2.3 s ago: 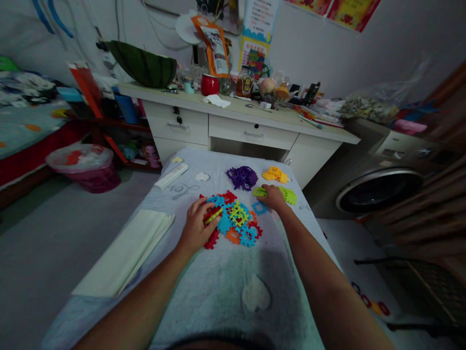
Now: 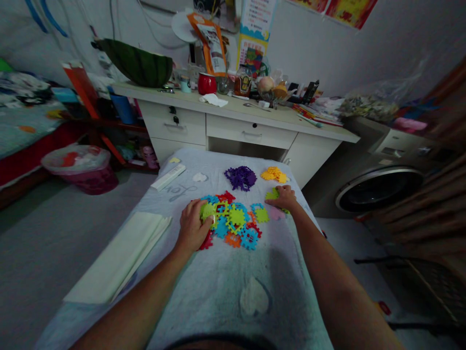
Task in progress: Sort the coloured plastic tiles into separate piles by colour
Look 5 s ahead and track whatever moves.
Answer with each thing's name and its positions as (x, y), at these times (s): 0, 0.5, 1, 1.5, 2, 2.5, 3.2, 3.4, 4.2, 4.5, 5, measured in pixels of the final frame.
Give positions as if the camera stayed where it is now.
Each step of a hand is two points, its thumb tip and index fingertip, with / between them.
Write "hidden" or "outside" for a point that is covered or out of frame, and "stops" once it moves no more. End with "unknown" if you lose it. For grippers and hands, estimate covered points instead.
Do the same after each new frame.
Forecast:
bunch of lime green tiles: (274, 195) (275, 196) (279, 195) (219, 203) (238, 217) (238, 217) (238, 217) hidden hidden hidden hidden
bunch of purple tiles: (240, 177) (240, 177) (240, 177) (240, 177) (237, 176) (233, 175) (236, 193) (216, 208) (235, 198) stops
left hand: (210, 216)/(208, 202) (210, 216)/(208, 202) (210, 216)/(209, 203) (203, 209)/(205, 199) (220, 221)/(214, 206) (219, 220)/(214, 205) (214, 213)/(212, 204) (200, 206)/(208, 200) (219, 218)/(216, 211) stops
right hand: (266, 201)/(276, 189) (270, 201)/(274, 188) (278, 197)/(276, 190) (223, 197)/(222, 191) (235, 179)/(247, 165) (235, 186)/(241, 169) (232, 202)/(231, 187) (214, 216)/(208, 201) (227, 179)/(240, 162) (227, 184)/(233, 172) (239, 189)/(240, 180)

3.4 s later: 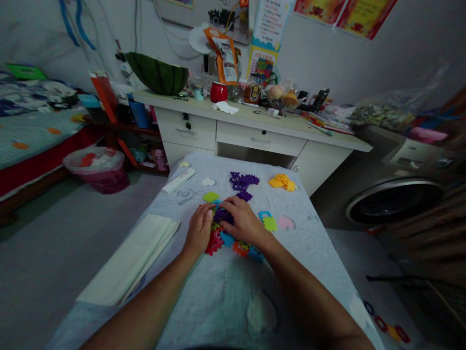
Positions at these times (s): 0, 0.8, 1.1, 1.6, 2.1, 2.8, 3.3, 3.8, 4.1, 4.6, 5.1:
bunch of purple tiles: (225, 215) (243, 205) (243, 205) (243, 205) (224, 220) (231, 221) (238, 221) stops
bunch of yellow tiles: (282, 182) (282, 182) (282, 182) (282, 182) (282, 182) (282, 182) (282, 182) (278, 179) (276, 179) (277, 182) (273, 188)
left hand: (209, 212)/(216, 206) (227, 225)/(223, 218) (226, 225)/(223, 217) (228, 224)/(223, 216) (228, 225)/(215, 202) (223, 218)/(218, 208) (211, 211)/(215, 205) stops
right hand: (223, 223)/(217, 207) (235, 185)/(248, 168) (234, 189)/(241, 178) (247, 196)/(249, 187) (230, 199)/(228, 199) (250, 208)/(248, 206) (243, 203)/(241, 199) (270, 183)/(285, 170) (270, 185)/(278, 173) (272, 187)/(281, 175) (268, 193)/(276, 179)

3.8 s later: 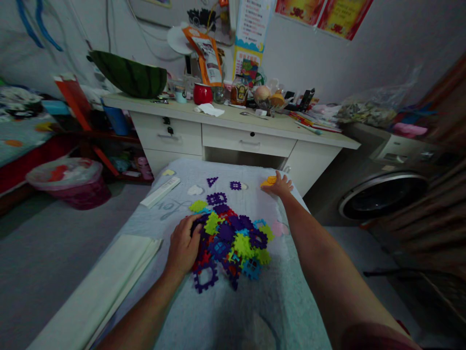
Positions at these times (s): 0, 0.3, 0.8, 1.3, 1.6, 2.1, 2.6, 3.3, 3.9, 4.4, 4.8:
bunch of yellow tiles: (270, 182) (268, 183) (269, 185) (265, 192) (245, 207) (221, 237) stops
purple triangular tile: (212, 181) (212, 181) (212, 181) (212, 181) (212, 181) (212, 181) (212, 181) (212, 181) (212, 181) (208, 184) (222, 196)
left hand: (200, 225)/(202, 217) (200, 226)/(203, 217) (201, 226)/(203, 217) (201, 226)/(203, 218) (201, 225)/(203, 217) (215, 239)/(209, 217) (208, 229)/(204, 214) (208, 230)/(205, 214) (201, 226)/(199, 213) stops
right hand: (262, 187)/(277, 172) (262, 189)/(270, 176) (265, 191)/(273, 178) (260, 198)/(268, 182) (240, 222)/(244, 192) (217, 236)/(218, 224) (264, 187)/(268, 183) (265, 196)/(265, 191) (220, 194)/(221, 192) (203, 197)/(206, 184) (221, 191)/(223, 193)

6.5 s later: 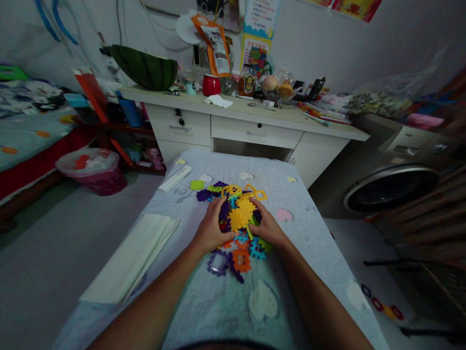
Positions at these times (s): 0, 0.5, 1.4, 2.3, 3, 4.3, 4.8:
pile of mixed-colour plastic tiles: (238, 220) (235, 225) (235, 229) (235, 225) (240, 224) (237, 211) (238, 217)
left hand: (235, 231)/(225, 198) (220, 211)/(219, 199) (231, 238)/(222, 200) (225, 231)/(211, 196) (233, 246)/(227, 203) (215, 192)/(211, 184) (226, 234)/(223, 195)
right hand: (247, 226)/(249, 200) (256, 209)/(256, 198) (242, 205)/(243, 194) (256, 226)/(260, 198) (254, 239)/(260, 203) (261, 204)/(267, 189) (251, 198)/(258, 187)

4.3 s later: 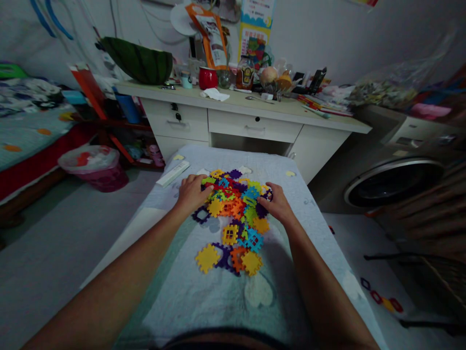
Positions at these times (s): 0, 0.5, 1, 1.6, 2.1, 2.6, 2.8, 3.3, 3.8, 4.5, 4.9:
pile of mixed-colour plastic tiles: (233, 204) (234, 210) (235, 211) (235, 214) (235, 223) (231, 215) (230, 215) (230, 218) (232, 217) (227, 208) (229, 210)
left hand: (211, 186)/(207, 178) (223, 228)/(220, 189) (232, 221)/(218, 183) (224, 199)/(221, 182) (213, 271)/(217, 215) (226, 225)/(223, 203) (219, 217)/(217, 201) (219, 277)/(223, 224) (230, 258)/(234, 223) (229, 201)/(226, 187) (213, 186)/(217, 172)
right hand: (258, 198)/(264, 183) (248, 192)/(256, 181) (237, 193)/(236, 187) (253, 194)/(253, 186) (260, 249)/(259, 206) (238, 208)/(244, 184) (239, 209)/(243, 180) (254, 277)/(249, 223) (242, 249)/(242, 215) (231, 198)/(234, 193) (248, 187)/(249, 183)

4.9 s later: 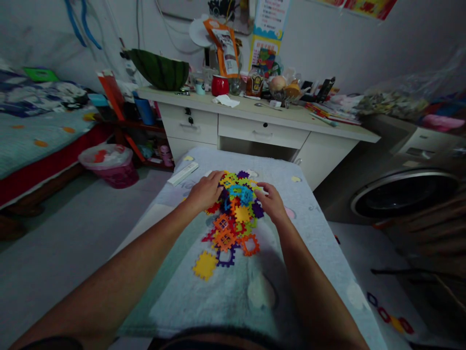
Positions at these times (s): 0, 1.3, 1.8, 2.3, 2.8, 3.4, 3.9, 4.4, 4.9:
left hand: (221, 187)/(225, 174) (236, 179)/(232, 178) (240, 182)/(230, 188) (252, 183)/(248, 173) (251, 189)/(245, 187) (220, 226)/(223, 204) (206, 231)/(210, 199) (202, 254)/(211, 212) (217, 248)/(222, 217)
right hand: (255, 190)/(255, 186) (260, 199)/(260, 191) (263, 199)/(262, 193) (263, 199)/(261, 196) (264, 198)/(261, 196) (262, 200)/(261, 195) stops

